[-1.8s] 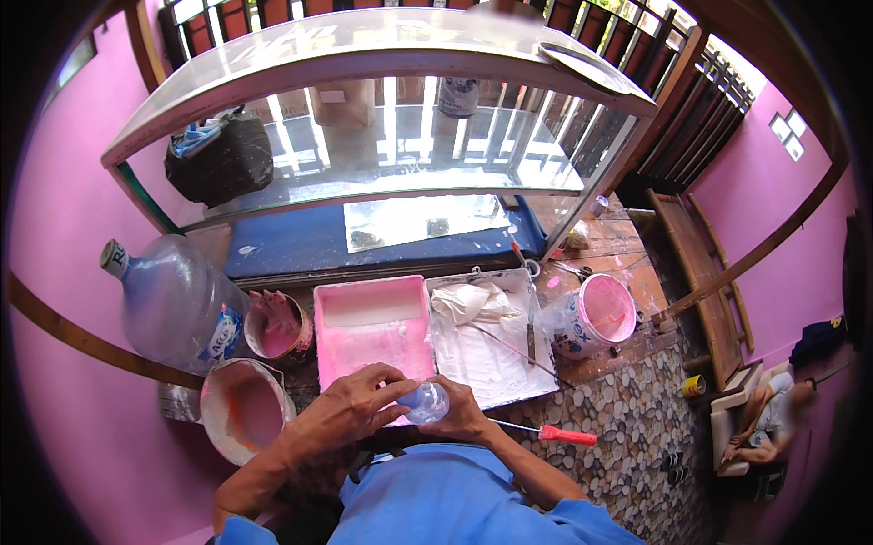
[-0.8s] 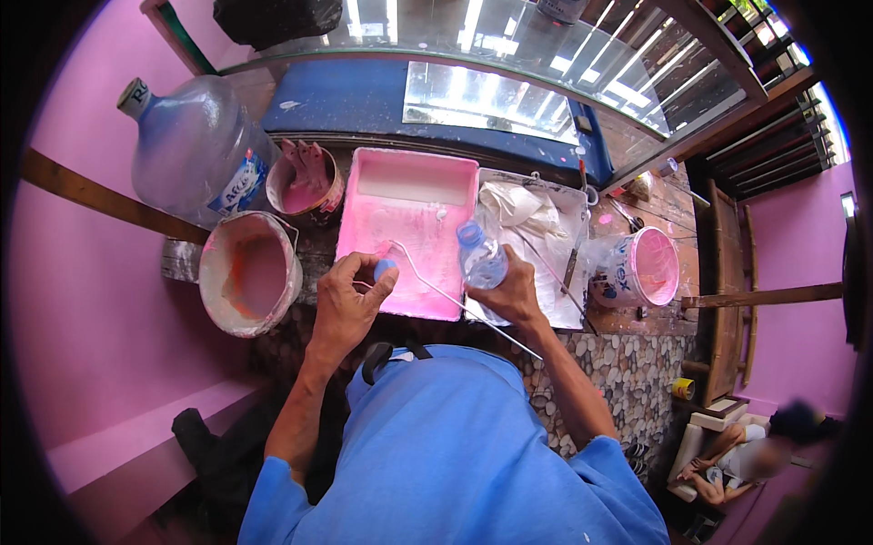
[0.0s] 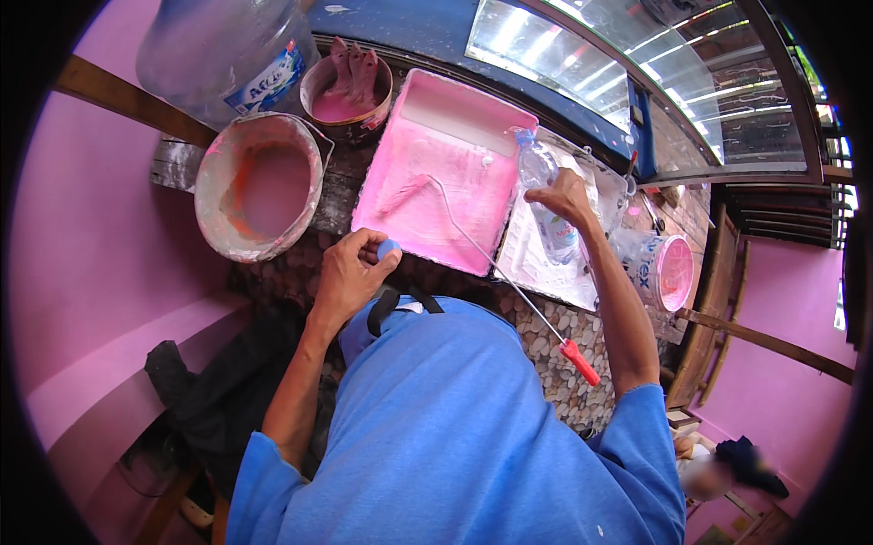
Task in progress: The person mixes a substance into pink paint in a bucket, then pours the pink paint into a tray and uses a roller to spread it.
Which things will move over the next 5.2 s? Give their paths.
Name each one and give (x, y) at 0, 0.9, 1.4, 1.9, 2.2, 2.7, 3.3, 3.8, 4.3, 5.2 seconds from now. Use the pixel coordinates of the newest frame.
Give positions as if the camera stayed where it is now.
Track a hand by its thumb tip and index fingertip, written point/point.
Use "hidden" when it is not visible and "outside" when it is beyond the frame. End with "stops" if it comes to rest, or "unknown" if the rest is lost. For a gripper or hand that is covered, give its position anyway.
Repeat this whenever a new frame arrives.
small clear plastic water bottle: (548, 202) (556, 205) (547, 192) (524, 250) (564, 287) (634, 351) (673, 337) (696, 239) (669, 199) (673, 227)
blue bottle cap: (387, 251) (405, 238) (464, 168) (538, 217) (601, 271) (671, 349) (691, 327) (718, 228) (694, 187) (695, 251)
left hand: (397, 252)/(385, 242) (415, 241)/(405, 229) (469, 176)/(461, 162) (543, 220)/(537, 207) (614, 273)/(584, 265) (671, 358)/(672, 344) (652, 357)/(653, 343) (560, 337)/(558, 331) (538, 347)/(534, 342) (486, 324)/(479, 323)
right hand: (531, 194)/(553, 198) (537, 199)/(559, 202) (527, 192)/(547, 179) (521, 271)/(545, 248) (559, 312)/(591, 291) (628, 363)/(651, 350) (672, 330)/(683, 335) (689, 237)/(704, 235) (672, 206)/(675, 193) (693, 272)/(684, 267)

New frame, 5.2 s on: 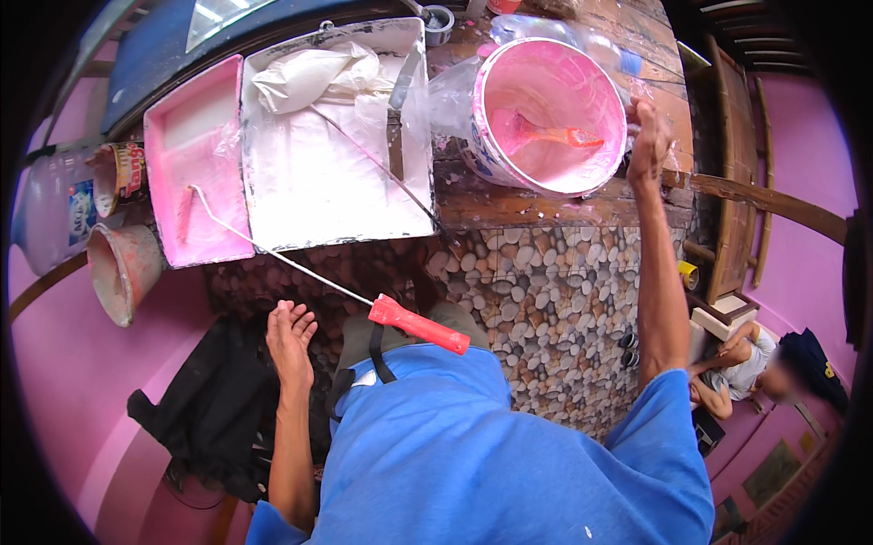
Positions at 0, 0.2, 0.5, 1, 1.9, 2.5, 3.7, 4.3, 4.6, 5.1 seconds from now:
small clear plastic water bottle: (562, 38) (582, 62) (605, 92) (601, 104) outside outside outside outside stops
blue bottle cap: (630, 63) (626, 75) (620, 93) (611, 117) outside outside outside outside stops
metal putty knife with dark handle: (585, 186) (585, 186) (585, 186) (585, 186) (585, 186) (585, 186) (585, 186) (596, 191) (601, 193) (573, 256)
left hand: (280, 307)/(291, 303) (280, 295)/(297, 289) (294, 326)/(295, 325) (317, 369)/(309, 364) outside outside outside (237, 263)/(229, 271) (244, 267)/(269, 263) (224, 273)/(246, 261)
right hand: (641, 100)/(625, 98) (616, 85)/(605, 81) (597, 93)/(609, 70) (602, 122)/(603, 97) outside outside (621, 58)/(621, 62) (574, 175)/(579, 162) (594, 203)/(594, 207) (563, 282)/(568, 288)

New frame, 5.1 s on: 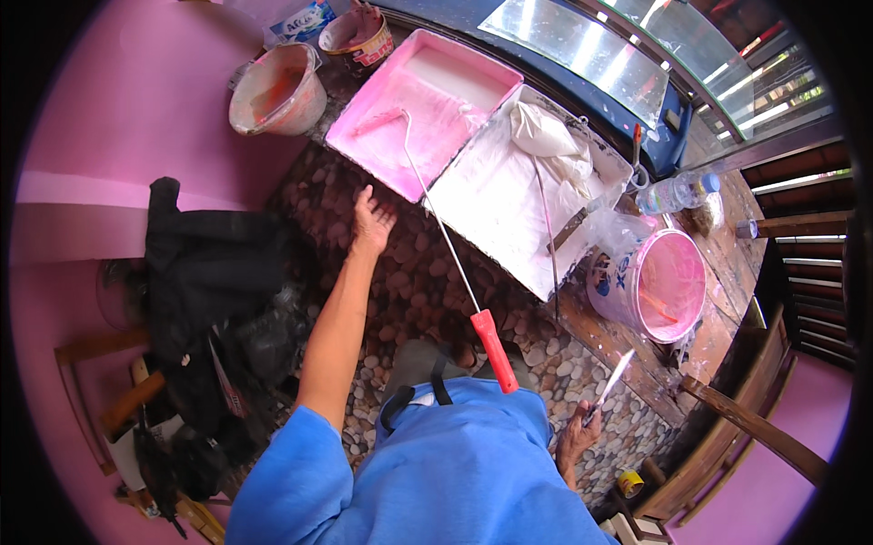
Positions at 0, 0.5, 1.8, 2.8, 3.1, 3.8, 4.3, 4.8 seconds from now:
pink paint tray: (424, 113) (424, 113) (406, 143) (365, 215) (361, 263) (416, 384) (519, 467) (616, 493)
paint roller with red handle: (453, 255) (452, 235) (413, 262) (405, 354) (419, 402) (440, 504) outside outside
metal putty knife with dark handle: (608, 386) (499, 321) (467, 371) (464, 442) (477, 475) outside outside outside
left hand: (366, 186)/(377, 196) (341, 114)/(336, 124) (347, 114)/(351, 129) (299, 215)/(315, 222) (294, 269)/(308, 272) (341, 372)/(355, 357) (450, 457)/(456, 435) (575, 493)/(568, 470)
right hand: (584, 402)/(580, 410) (486, 353)/(505, 337) (447, 402)/(461, 403) (456, 465)/(470, 468) (470, 493)/(484, 494) outside outside outside

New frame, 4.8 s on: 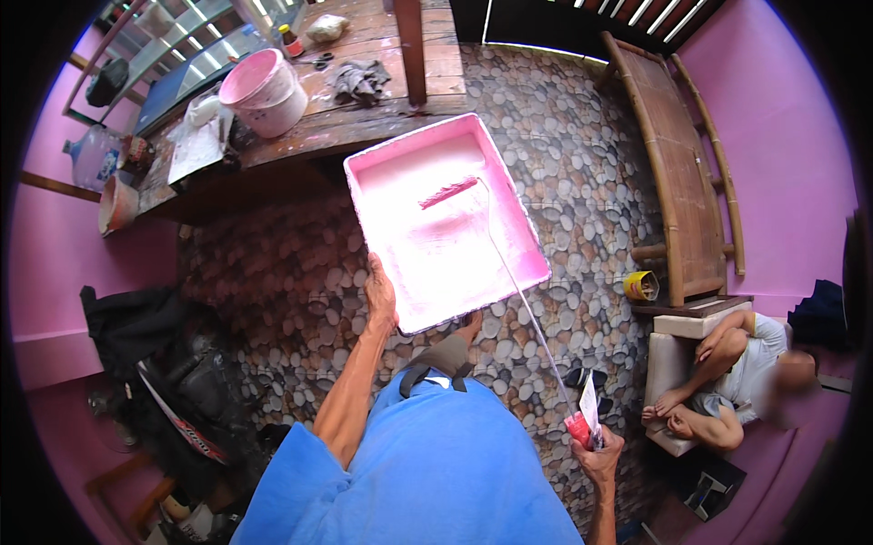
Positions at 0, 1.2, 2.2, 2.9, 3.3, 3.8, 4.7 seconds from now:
pink paint tray: (445, 221) (508, 55) (380, 64) (362, 71) (362, 74) (363, 72) (365, 60)
paint roller with red handle: (535, 324) (591, 57) outside (430, 2) (439, 15) (438, 17) (431, 10)
metal putty knife with dark handle: (591, 411) (665, 103) outside outside outside outside outside
left hand: (370, 253)/(386, 257) (477, 74)/(476, 95) (377, 94)/(399, 110) (360, 94)/(376, 119) (362, 97)/(372, 120) (363, 91)/(379, 114) (409, 84)/(407, 88)
right hand: (573, 439)/(587, 433) (668, 126)/(667, 120) outside outside (514, 0)/outside (501, 0)/outside outside

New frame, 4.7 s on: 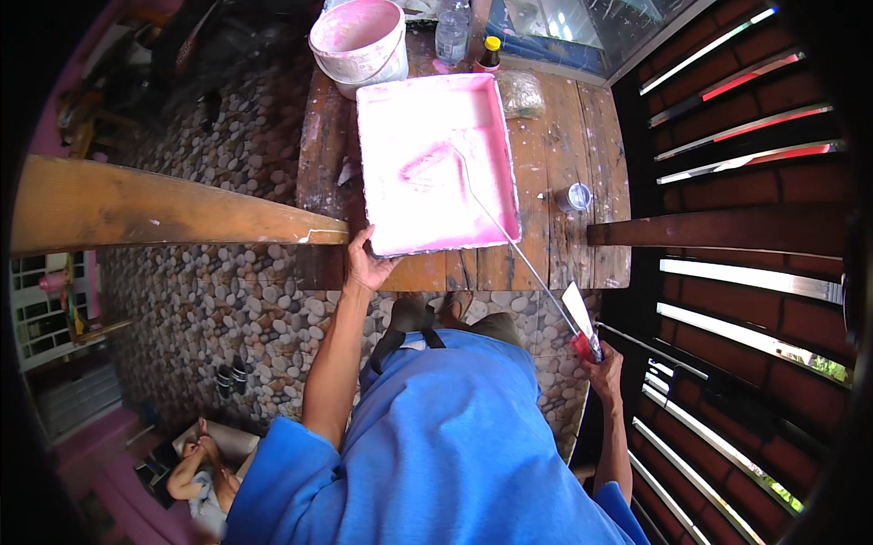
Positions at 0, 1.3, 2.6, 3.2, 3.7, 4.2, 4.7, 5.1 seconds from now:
paint roller with red handle: (527, 260) (540, 240) (498, 202) stops
metal putty knife with dark handle: (584, 324) (616, 272) (560, 258) (548, 227) (561, 220) (563, 222) (545, 236) (529, 246)
left hand: (368, 225)/(385, 222) (355, 225)/(386, 228) (350, 227)/(387, 224) (360, 256)/(388, 258) (381, 240)/(377, 234) (392, 243)/(383, 232) (423, 262)/(402, 252) (382, 281)/(365, 271)
right hand: (585, 360)/(590, 355) (629, 300)/(631, 288) (534, 267)/(537, 260) (505, 240)/(507, 249) (517, 234)/(517, 243) (517, 237)/(519, 247) (503, 245)/(505, 254) (505, 268)/(512, 272)

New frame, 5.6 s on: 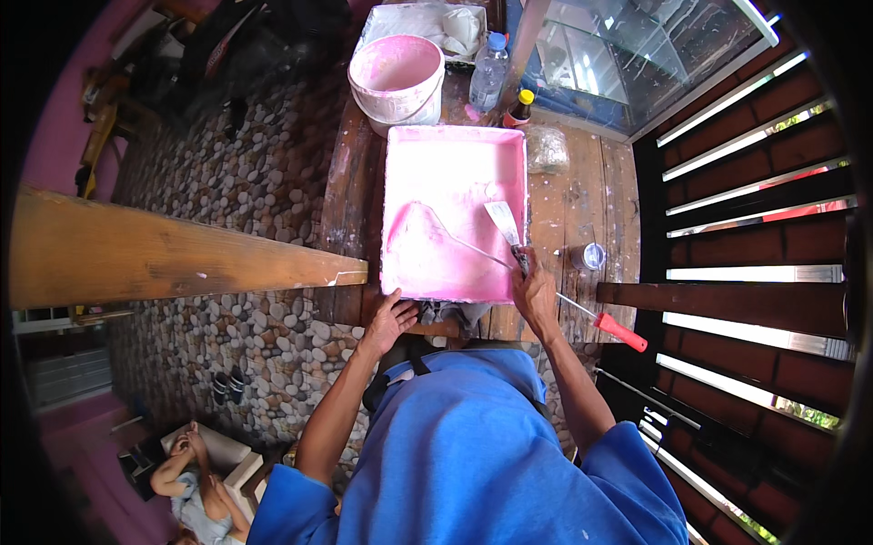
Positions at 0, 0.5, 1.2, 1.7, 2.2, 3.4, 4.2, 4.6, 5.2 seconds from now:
metal putty knife with dark handle: (511, 234) (496, 193) (492, 167) (497, 166) (504, 148) (475, 146) (448, 150) (437, 143) (425, 142)
left hand: (395, 293)/(403, 295) (411, 292)/(416, 293) (379, 319)/(368, 319) (424, 293)/(425, 296) (431, 297)/(430, 299) (435, 292)/(438, 291) (438, 292)/(439, 290) stops
right hand: (519, 268)/(524, 250) (506, 211)/(503, 198) (510, 176)/(502, 167) (522, 167)/(515, 163) (520, 144)/(526, 139) (480, 139)/(481, 132) (453, 148)/(453, 142) (440, 148)/(438, 142) (421, 154)/(418, 147)

